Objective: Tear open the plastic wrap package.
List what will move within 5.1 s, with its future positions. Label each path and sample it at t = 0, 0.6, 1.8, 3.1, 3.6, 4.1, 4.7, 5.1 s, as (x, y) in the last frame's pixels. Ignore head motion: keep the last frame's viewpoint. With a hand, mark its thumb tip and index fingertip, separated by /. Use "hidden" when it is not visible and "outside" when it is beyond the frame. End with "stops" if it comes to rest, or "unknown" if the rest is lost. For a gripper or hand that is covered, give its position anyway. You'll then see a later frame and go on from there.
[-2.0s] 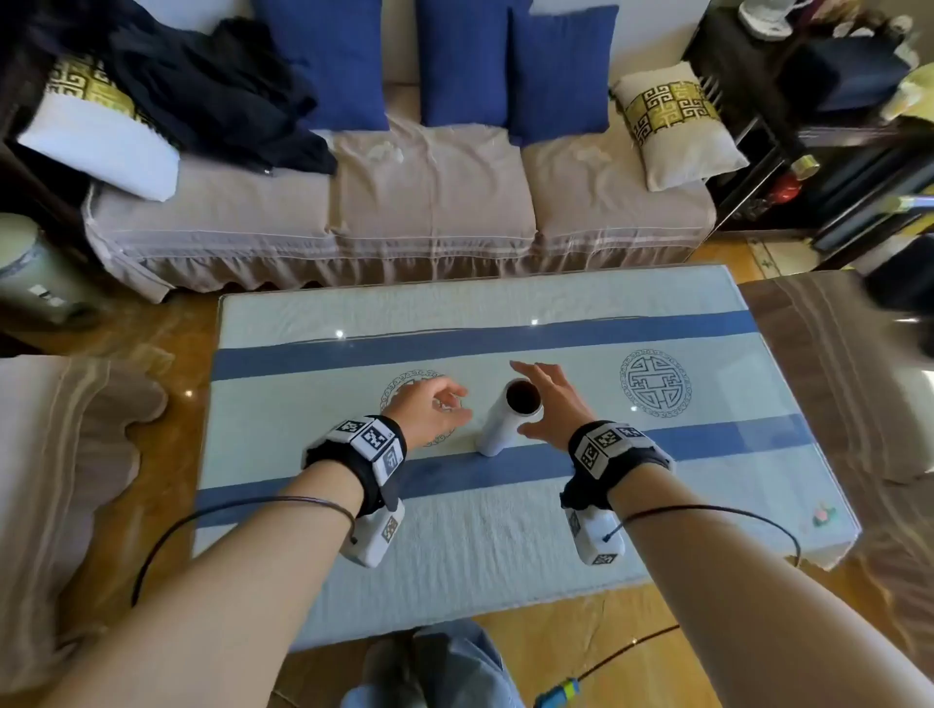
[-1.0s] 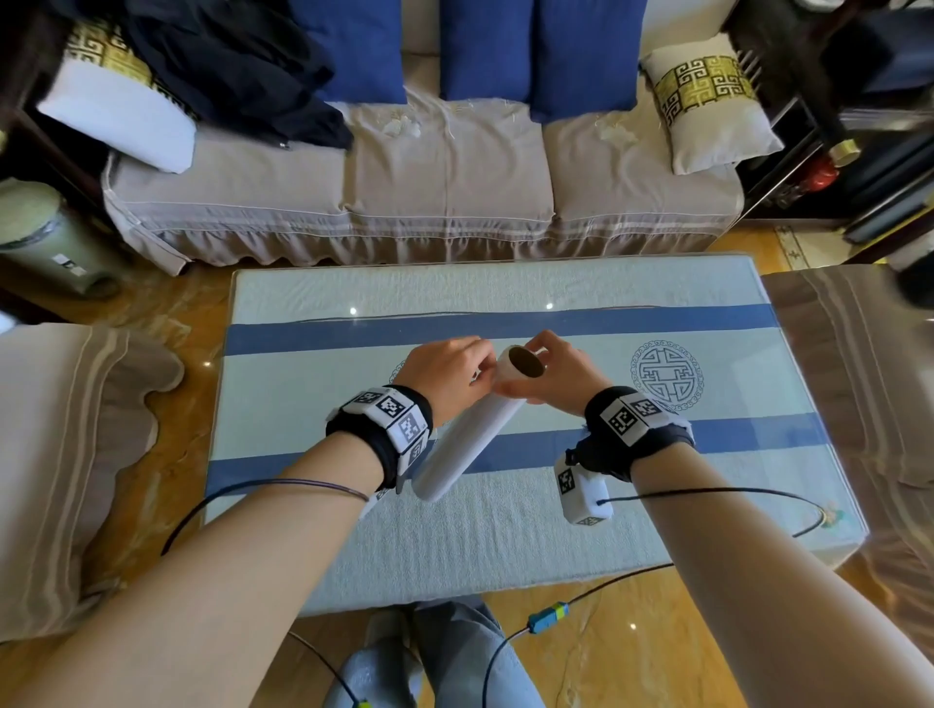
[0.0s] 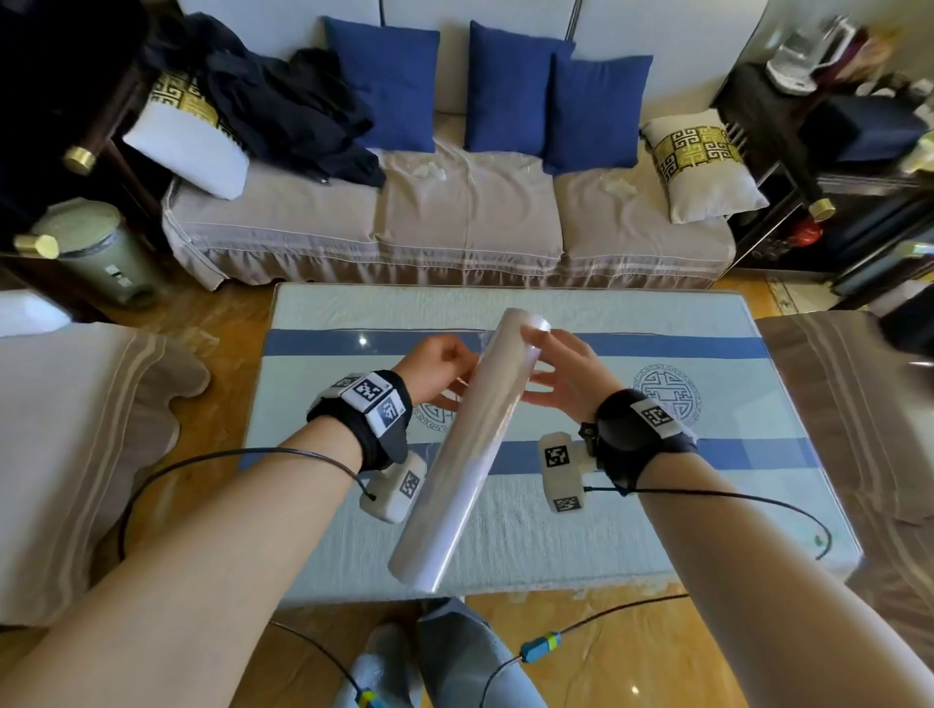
roll of clear plastic wrap: (474, 438) (379, 471) (312, 547) (288, 545) (301, 510) (292, 503) (293, 492) (308, 498)
left hand: (478, 353)/(470, 367) (351, 372)/(350, 375) (315, 492)/(314, 506) (248, 522)/(254, 510) (237, 484)/(232, 487) (250, 485)/(248, 499) (238, 542)/(230, 544) (233, 531)/(230, 534)
right hand: (519, 331)/(517, 338) (396, 373)/(392, 386) (356, 463)/(334, 485) (277, 511)/(315, 497) (291, 481)/(324, 463) (276, 473)/(321, 450) (270, 488)/(314, 455) (289, 491)/(343, 451)

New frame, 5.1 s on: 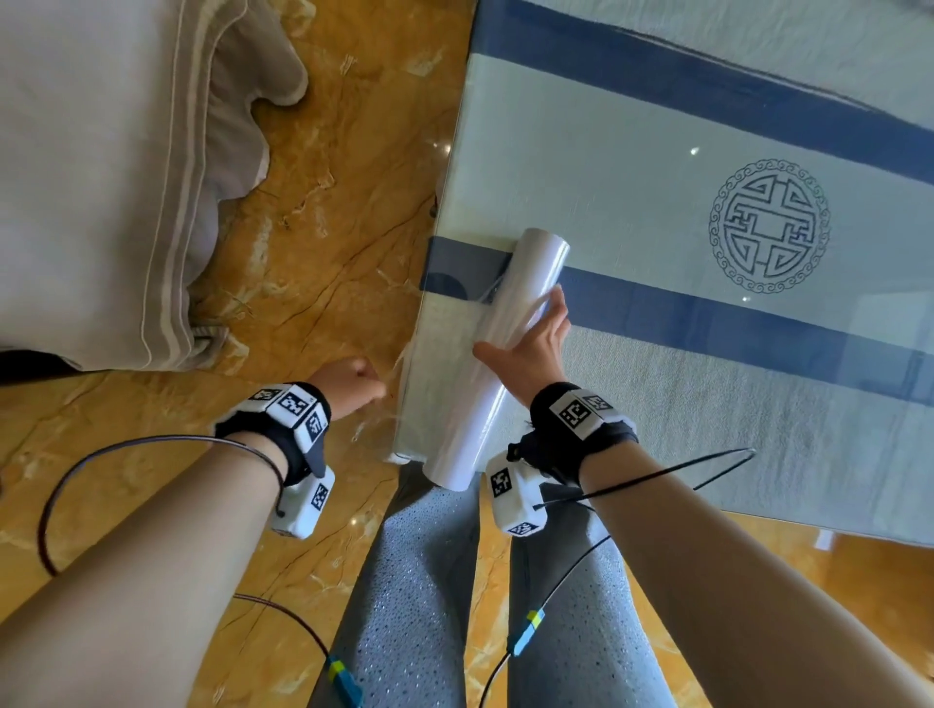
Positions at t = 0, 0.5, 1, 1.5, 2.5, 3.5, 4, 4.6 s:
roll of clear plastic wrap: (498, 359) (458, 370) (461, 349) (471, 353) (506, 350) (483, 338) (483, 337) (488, 350)
left hand: (384, 390)/(377, 391) (450, 282)/(464, 312) (444, 279)/(438, 289) (458, 293)/(468, 285) (438, 224)/(436, 249) (456, 261)/(452, 261) (434, 264)/(440, 260) (406, 270)/(419, 261)
right hand: (473, 348)/(549, 290) (445, 359)/(478, 307) (433, 319)/(482, 296) (448, 317)/(496, 294) (485, 316)/(520, 291) (464, 280)/(491, 283) (442, 305)/(484, 293) (472, 316)/(493, 311)

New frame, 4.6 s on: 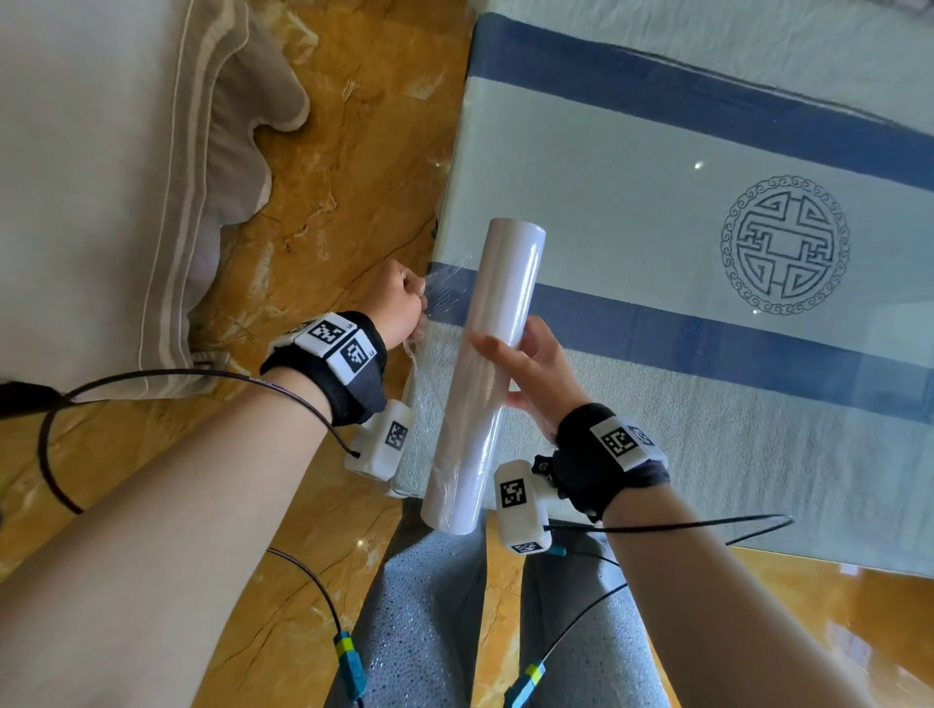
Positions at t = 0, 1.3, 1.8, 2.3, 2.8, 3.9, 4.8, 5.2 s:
roll of clear plastic wrap: (486, 374) (532, 352) (531, 349) (527, 360) (523, 362) (523, 343) (501, 337) (484, 299)
left hand: (405, 294)/(418, 286) (467, 329)/(460, 342) (485, 356)/(483, 364) (470, 360)/(468, 363) (462, 380)/(460, 384) (473, 399)/(462, 397) (421, 382)/(414, 383) (435, 390)/(420, 392)
right hand: (469, 339)/(492, 334) (516, 315)/(565, 311) (511, 312)/(564, 310) (520, 319)/(560, 322) (505, 324)/(555, 321) (503, 313)/(556, 307) (487, 303)/(524, 294) (461, 278)/(514, 260)

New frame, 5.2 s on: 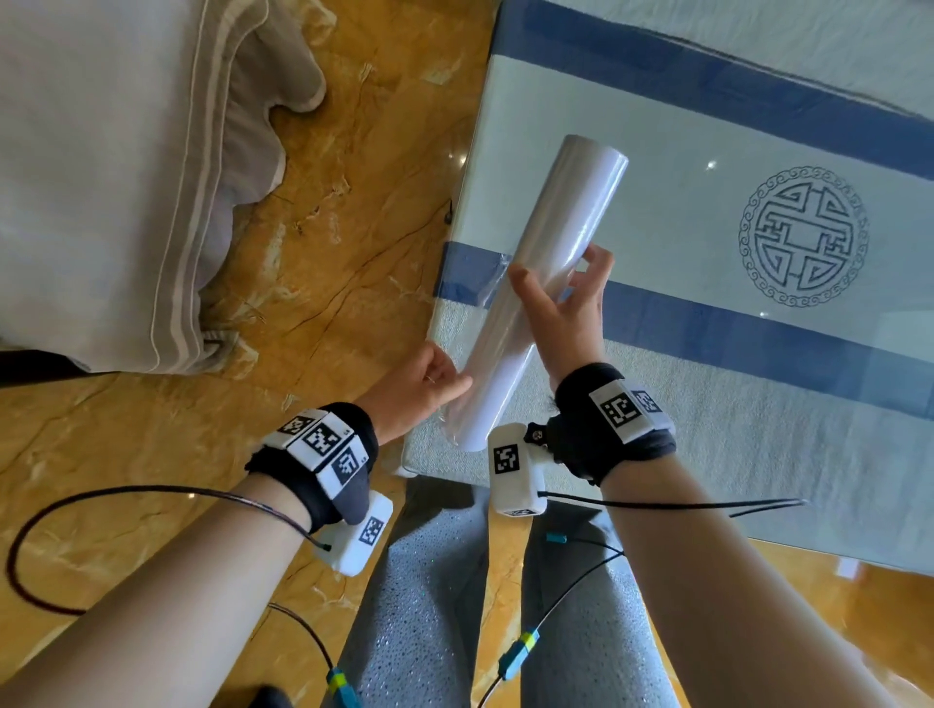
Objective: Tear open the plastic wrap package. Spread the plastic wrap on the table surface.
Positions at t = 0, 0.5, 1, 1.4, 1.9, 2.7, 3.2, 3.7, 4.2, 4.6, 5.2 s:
roll of clear plastic wrap: (533, 293) (555, 316) (588, 322) (564, 344) (495, 356) (496, 334) (522, 346) (514, 353) (515, 363) (559, 418) (601, 437)
left hand: (471, 379)/(455, 380) (454, 377)/(445, 379) (466, 385)/(466, 385) (450, 391)/(447, 395) (449, 271)/(474, 312) (470, 289)/(473, 308) (449, 272)/(443, 283) (420, 292)/(421, 288) (419, 278)/(413, 278) (477, 326)/(474, 322) (514, 365)/(492, 341)
right hand: (512, 270)/(568, 257) (542, 285)/(592, 283) (582, 287)/(624, 289) (574, 304)/(583, 299) (489, 315)/(501, 325) (491, 286)/(504, 303) (506, 315)/(517, 306) (484, 309)/(542, 301) (489, 326)/(555, 301) (546, 378)/(622, 333) (601, 398)/(615, 345)

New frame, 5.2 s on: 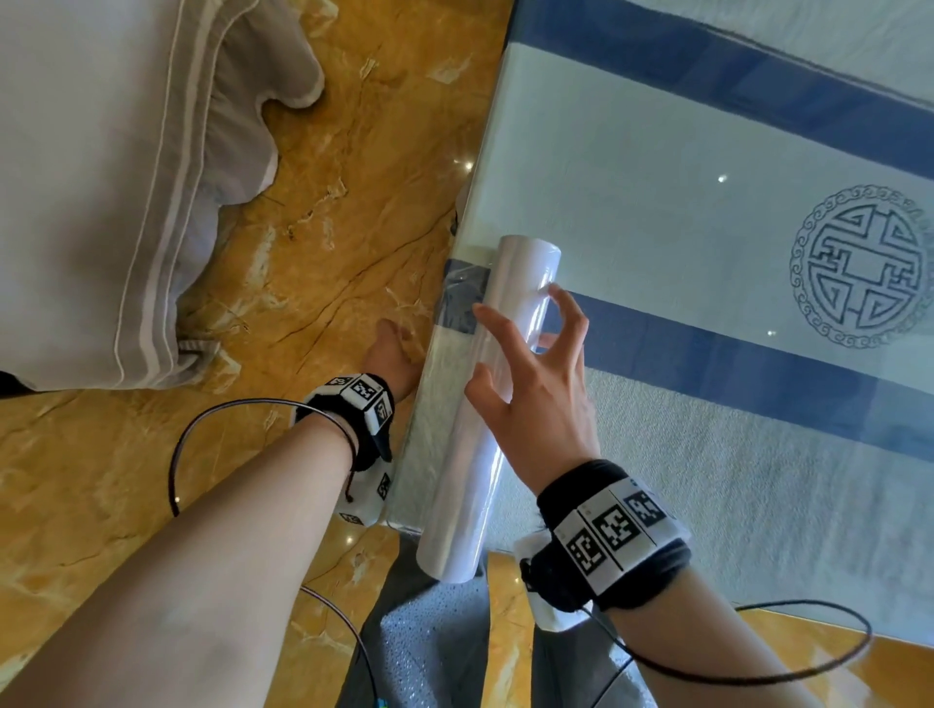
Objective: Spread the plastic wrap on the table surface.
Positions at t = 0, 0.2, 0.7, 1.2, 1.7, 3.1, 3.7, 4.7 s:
roll of clear plastic wrap: (489, 406) (510, 401) (527, 414) (535, 408) (566, 398) (691, 401) (766, 402) (826, 421)
left hand: (428, 359)/(403, 343) (433, 354)/(424, 346) (470, 304)/(453, 318) (464, 304)/(448, 309) (443, 297)/(419, 293) (424, 302)/(392, 307) (432, 284)/(398, 290) (399, 293)/(368, 299)
right hand: (479, 369)/(478, 314) (500, 361)/(499, 308) (492, 396)/(521, 326) (504, 421)/(516, 397) (538, 423)/(545, 399) (656, 405)/(668, 361) (734, 396)/(752, 352) (789, 407)/(813, 348)

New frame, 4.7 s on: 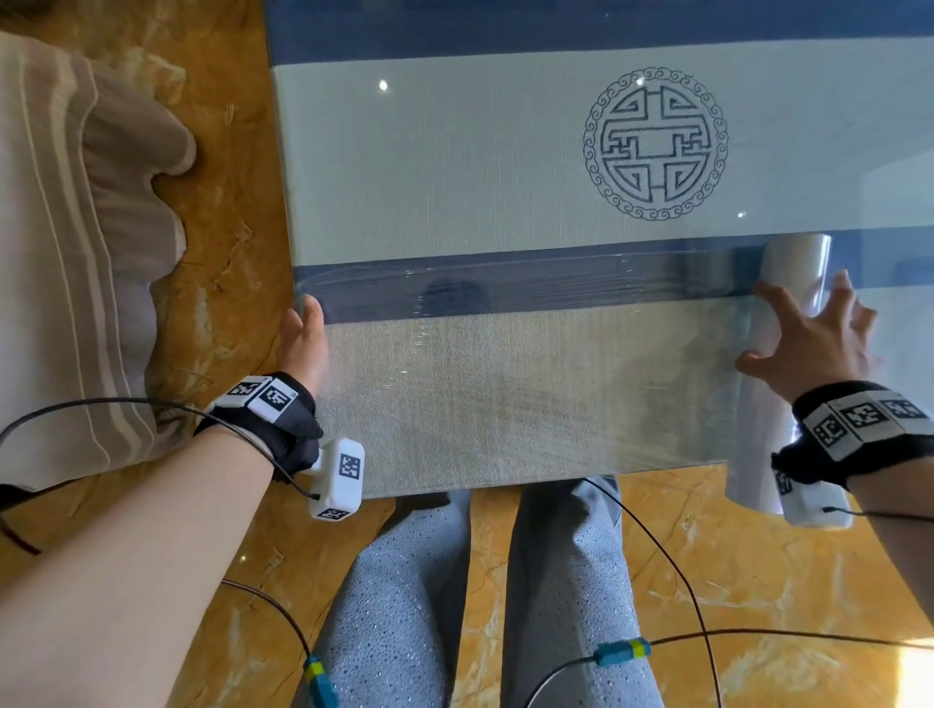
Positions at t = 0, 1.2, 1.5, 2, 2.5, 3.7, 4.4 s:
roll of clear plastic wrap: (778, 372) (921, 486) outside outside outside (915, 326) (892, 385)
left hand: (307, 296)/(284, 307) (489, 446)/(437, 402) (576, 446)/(548, 387) (655, 364)/(628, 309) (672, 394)/(635, 349) (821, 340)/(806, 289) (792, 391)/(769, 345)
right hand: (740, 362)/(757, 296) (839, 444)/(890, 387) (830, 422)/(872, 370) (757, 331)/(798, 273) (694, 403)/(699, 346) (868, 324)/(843, 280) (870, 397)/(861, 360)

